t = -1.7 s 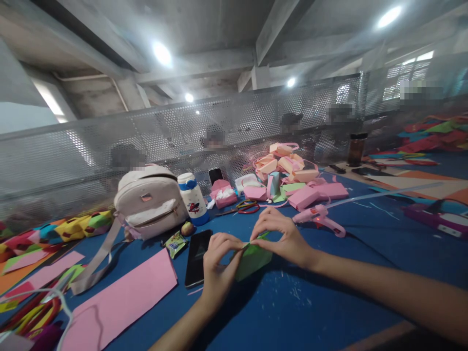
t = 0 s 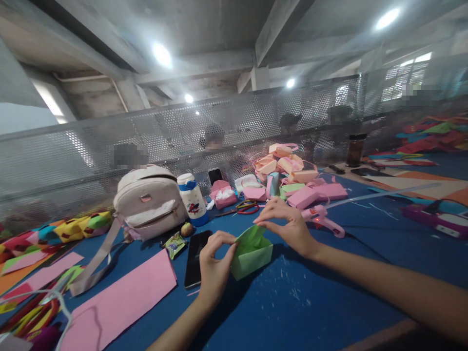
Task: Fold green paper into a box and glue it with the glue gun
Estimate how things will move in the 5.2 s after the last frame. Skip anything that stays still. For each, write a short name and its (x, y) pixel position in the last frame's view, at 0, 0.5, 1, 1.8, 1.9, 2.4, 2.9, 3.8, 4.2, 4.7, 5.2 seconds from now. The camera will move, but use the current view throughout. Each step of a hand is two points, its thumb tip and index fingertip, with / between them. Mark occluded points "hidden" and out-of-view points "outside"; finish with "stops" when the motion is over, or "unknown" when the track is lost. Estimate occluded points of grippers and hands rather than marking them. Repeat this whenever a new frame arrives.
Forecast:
left hand: (238, 240)/(237, 249) (237, 239)/(236, 247) (237, 238)/(236, 247) (236, 239)/(236, 246) (235, 239)/(235, 246) (236, 238)/(236, 247) (240, 243)/(242, 249) (246, 251)/(248, 256) (248, 254)/(251, 259) (246, 248)/(248, 254) (244, 246)/(246, 251)
right hand: (257, 222)/(255, 223) (256, 220)/(254, 221) (257, 219)/(263, 223) (255, 221)/(258, 224) (255, 223)/(260, 225) (258, 220)/(258, 227) (256, 228)/(254, 228) (250, 253)/(247, 250) (247, 257)/(247, 257) (250, 245)/(253, 247) (252, 235)/(254, 240)

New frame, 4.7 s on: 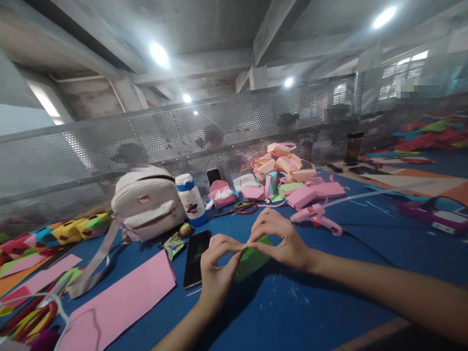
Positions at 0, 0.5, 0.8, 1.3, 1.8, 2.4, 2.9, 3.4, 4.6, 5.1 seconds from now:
left hand: (244, 248)/(246, 253) (242, 246)/(244, 251) (241, 245)/(243, 252) (239, 243)/(241, 250) (237, 242)/(238, 249) stops
right hand: (248, 245)/(250, 247) (249, 235)/(252, 240) (251, 231)/(253, 234) (255, 222)/(257, 226) (261, 219)/(260, 221) outside unknown

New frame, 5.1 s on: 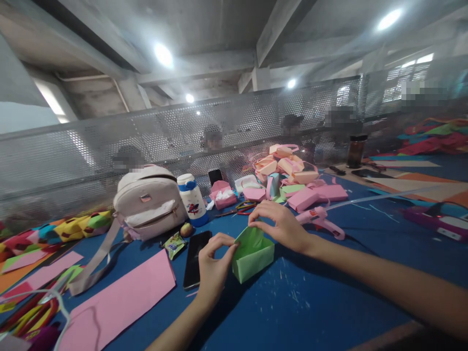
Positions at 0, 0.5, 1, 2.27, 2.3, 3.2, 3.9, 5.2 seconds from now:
left hand: (238, 243)/(237, 250) (239, 244)/(239, 251) (243, 247)/(244, 252) (236, 242)/(239, 242) (236, 242)/(239, 242) (243, 248)/(251, 246) (234, 240)/(238, 243) (231, 236)/(232, 233)
right hand: (248, 222)/(251, 227) (245, 232)/(248, 234) (247, 237)/(249, 242) (246, 235)/(248, 237) (246, 235)/(248, 237) (245, 244)/(247, 246) (245, 241)/(247, 235) (249, 228)/(248, 231)

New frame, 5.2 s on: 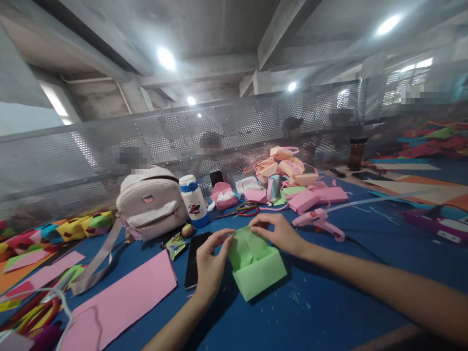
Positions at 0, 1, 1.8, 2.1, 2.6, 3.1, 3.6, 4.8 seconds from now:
green paper box: (256, 263) (259, 264) (260, 267) (260, 269) (256, 274) (255, 273) (254, 270) (264, 261)
left hand: (233, 236)/(234, 233) (238, 242)/(240, 240) (242, 246)/(245, 243) (243, 245)/(242, 247) (244, 247)/(249, 242) (240, 246)/(246, 239) (236, 240)/(238, 241) (238, 239)/(242, 239)
right hand: (250, 229)/(249, 231) (249, 233)/(248, 236) (246, 239)/(247, 242) (247, 243)/(247, 246) (249, 247)/(245, 249) (248, 238)/(246, 240) (248, 234)/(247, 237) (250, 224)/(253, 227)

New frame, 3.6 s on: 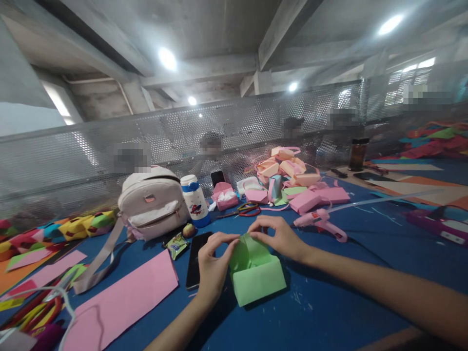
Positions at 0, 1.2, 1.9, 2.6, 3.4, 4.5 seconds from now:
green paper box: (256, 270) (265, 261) (259, 259) (261, 258) stops
left hand: (237, 240)/(240, 241) (239, 239)/(244, 239) (236, 237)/(238, 237) (239, 239)/(242, 239) (251, 248)/(244, 242) (247, 240)/(250, 241)
right hand: (249, 234)/(249, 237) (251, 224)/(255, 227) stops

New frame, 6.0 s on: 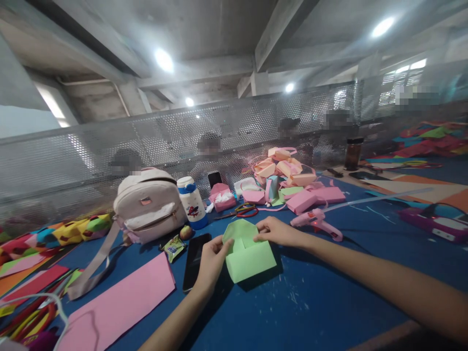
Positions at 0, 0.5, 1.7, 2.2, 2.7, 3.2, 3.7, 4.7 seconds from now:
green paper box: (248, 253) (263, 264) (288, 273) (284, 270) (274, 263) (266, 238) (281, 238) (276, 237)
left hand: (239, 238)/(239, 242) (250, 249)/(247, 246) (259, 276)/(270, 272) (252, 263)/(259, 264) (246, 257)/(253, 246) (276, 262)/(274, 253) (262, 242)/(263, 250) (266, 245)/(262, 247)
right hand: (251, 240)/(261, 242) (263, 243)/(261, 240) (286, 259)/(275, 263) (284, 249)/(277, 254) (283, 243)/(282, 247) (277, 256)/(283, 255) (293, 243)/(288, 235) (292, 238)/(283, 225)

